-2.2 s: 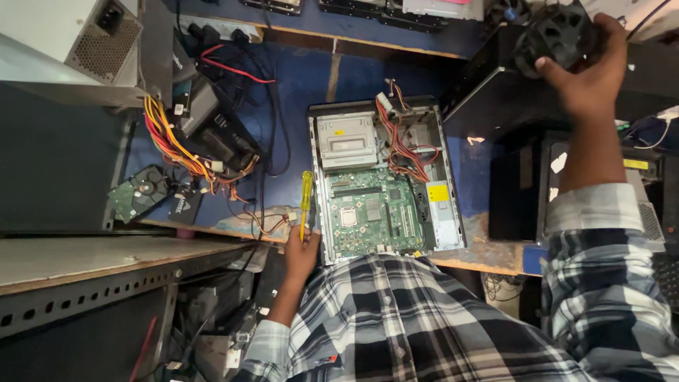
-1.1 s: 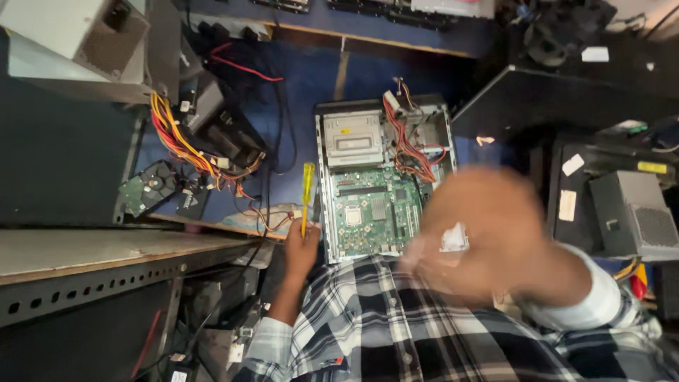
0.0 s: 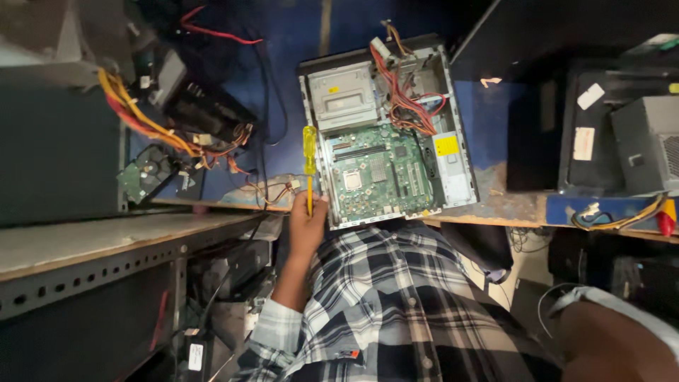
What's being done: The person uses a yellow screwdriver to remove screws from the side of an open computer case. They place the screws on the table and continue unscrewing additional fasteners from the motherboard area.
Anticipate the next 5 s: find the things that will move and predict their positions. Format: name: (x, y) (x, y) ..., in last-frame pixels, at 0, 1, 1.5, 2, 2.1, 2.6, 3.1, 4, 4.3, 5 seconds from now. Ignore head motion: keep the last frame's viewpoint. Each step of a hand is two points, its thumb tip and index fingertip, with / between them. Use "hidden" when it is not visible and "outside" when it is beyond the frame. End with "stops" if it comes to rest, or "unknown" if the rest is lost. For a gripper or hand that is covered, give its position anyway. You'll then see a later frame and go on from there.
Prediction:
yellow screwdriver: (310, 170) (461, 249) (489, 238) (466, 223) (450, 217) (364, 218) (357, 214) (353, 207) (352, 212) (351, 256)
left hand: (324, 199)/(318, 202) (435, 248)/(437, 236) (330, 227)/(323, 218) (328, 224)/(324, 214) (325, 224)/(323, 212) (346, 227)/(352, 216) (343, 224)/(346, 214) (339, 219)/(345, 209) (338, 221)/(343, 210) (338, 243)/(344, 224)
right hand: outside (466, 263)/(460, 243) (509, 255)/(507, 234) (473, 232)/(485, 213) (456, 225)/(467, 206) (363, 229)/(355, 206) (354, 225)/(343, 204) (352, 219)/(341, 199) (346, 224)/(337, 209) (333, 273)/(348, 263)

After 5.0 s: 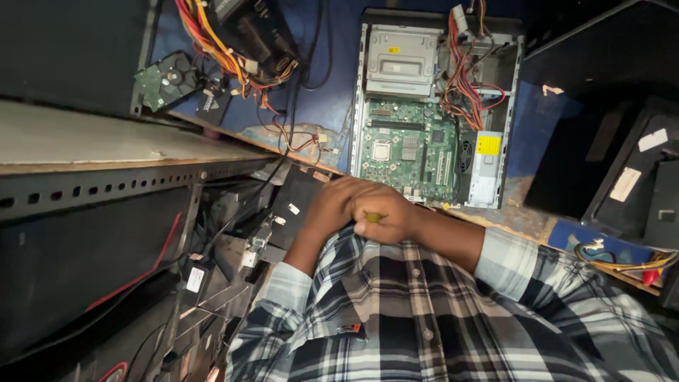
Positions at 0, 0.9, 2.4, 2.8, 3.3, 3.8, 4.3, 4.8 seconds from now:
yellow screwdriver: (371, 215) (362, 195) (366, 193) (371, 191) (367, 196) (365, 201) (365, 205) (357, 192)
right hand: (356, 228)/(371, 222) (359, 189)/(354, 197) (369, 211)/(367, 190) (370, 211)/(368, 186) (384, 210)/(364, 192) (379, 213)/(357, 195) (368, 221)/(357, 201) (405, 190)/(381, 164)

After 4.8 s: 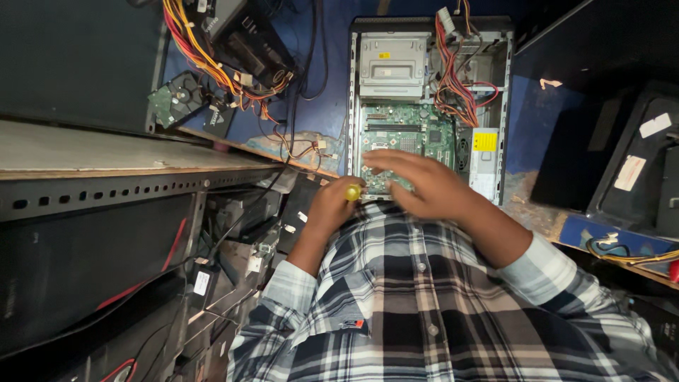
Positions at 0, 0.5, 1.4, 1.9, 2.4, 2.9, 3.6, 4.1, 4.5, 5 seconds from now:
yellow screwdriver: (352, 192) (327, 213) (326, 226) (332, 226) (356, 146) (377, 115) (374, 111) (374, 112) (375, 113) (372, 123)
small metal screw: hidden (399, 169) (573, 77) outside hidden hidden hidden hidden hidden hidden
left hand: (355, 193)/(361, 184) (367, 197)/(362, 192) (384, 202)/(377, 201) (380, 201)/(375, 199) (386, 151)/(381, 149) (372, 134)/(370, 119) (374, 128)/(371, 117) (371, 127)/(368, 108) (374, 127)/(371, 110) (372, 131)/(368, 117)
right hand: (392, 184)/(365, 159) (406, 166)/(395, 171) (599, 74)/(600, 76) outside (441, 155)/(429, 106) (380, 132)/(367, 104) (380, 125)/(366, 100) (380, 127)/(365, 102) (379, 128)/(364, 104) (380, 135)/(362, 113)

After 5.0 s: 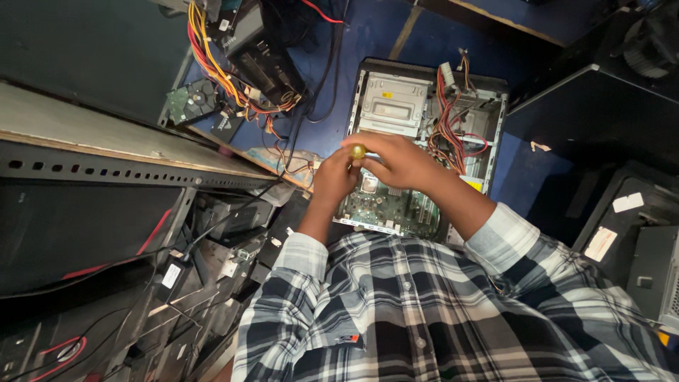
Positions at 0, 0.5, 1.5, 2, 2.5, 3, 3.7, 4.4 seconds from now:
yellow screwdriver: (358, 153) (359, 153) (350, 147) (345, 146) (349, 149) (346, 153) (342, 152) (341, 148)
right hand: (359, 164)/(345, 142) (350, 163)/(341, 144) (328, 146)/(338, 147) (321, 150)/(339, 143) (347, 157)/(352, 144) (334, 161)/(344, 138) (341, 155)/(327, 129) (350, 164)/(326, 132)

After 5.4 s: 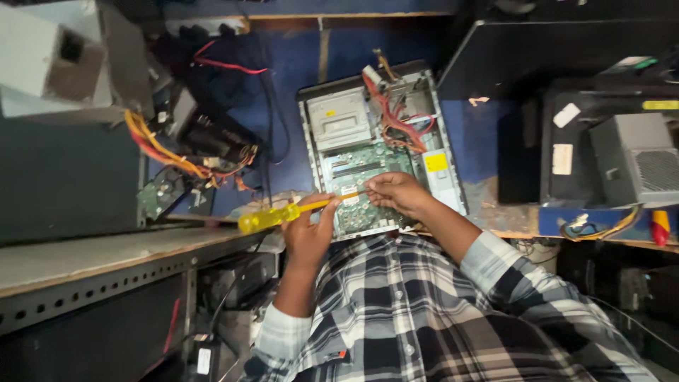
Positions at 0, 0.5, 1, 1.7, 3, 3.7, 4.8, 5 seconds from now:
yellow screwdriver: (297, 211) (308, 232) (314, 250) (394, 261) (409, 143) (400, 145) (400, 156) (391, 158)
small metal screw: (367, 190) (587, 22) hidden hidden hidden hidden (599, 11) (599, 11)
left hand: (337, 202)/(330, 198) (342, 222)/(335, 217) (342, 235)/(335, 233) (380, 243)/(374, 225) (397, 163)/(398, 149) (391, 165)/(392, 152) (393, 167)/(391, 161) (392, 171)/(391, 162)
right hand: (371, 182)/(365, 184) (580, 26)/(584, 19) (592, 17)/(595, 11) (398, 260)/(376, 253) (402, 156)/(401, 140) (398, 158)/(396, 134) (390, 153)/(393, 159) (384, 152)/(405, 161)

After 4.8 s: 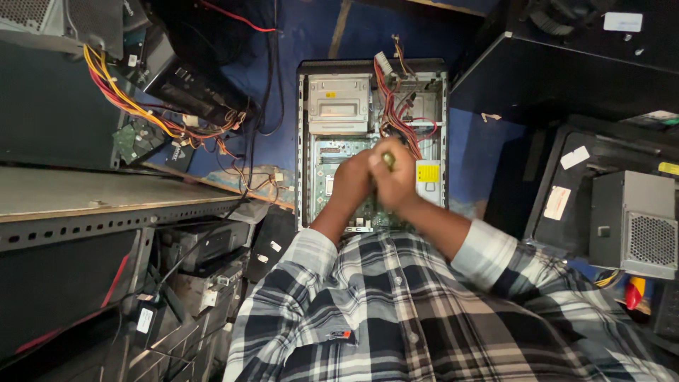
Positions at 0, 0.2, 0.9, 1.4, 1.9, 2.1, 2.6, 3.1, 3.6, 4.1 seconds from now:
yellow screwdriver: (387, 159) (378, 159) (381, 155) (379, 156) (378, 161) (379, 154) (387, 147) (376, 146) (381, 153) (350, 164)
right hand: (373, 156)/(377, 162) (367, 153)/(389, 167) (394, 167)/(373, 135) (381, 172)/(371, 153) (381, 173)/(374, 146) (384, 161)/(363, 131) (370, 158)/(376, 125) (378, 161)/(372, 132) (383, 167)/(370, 138) (403, 160)/(400, 155)

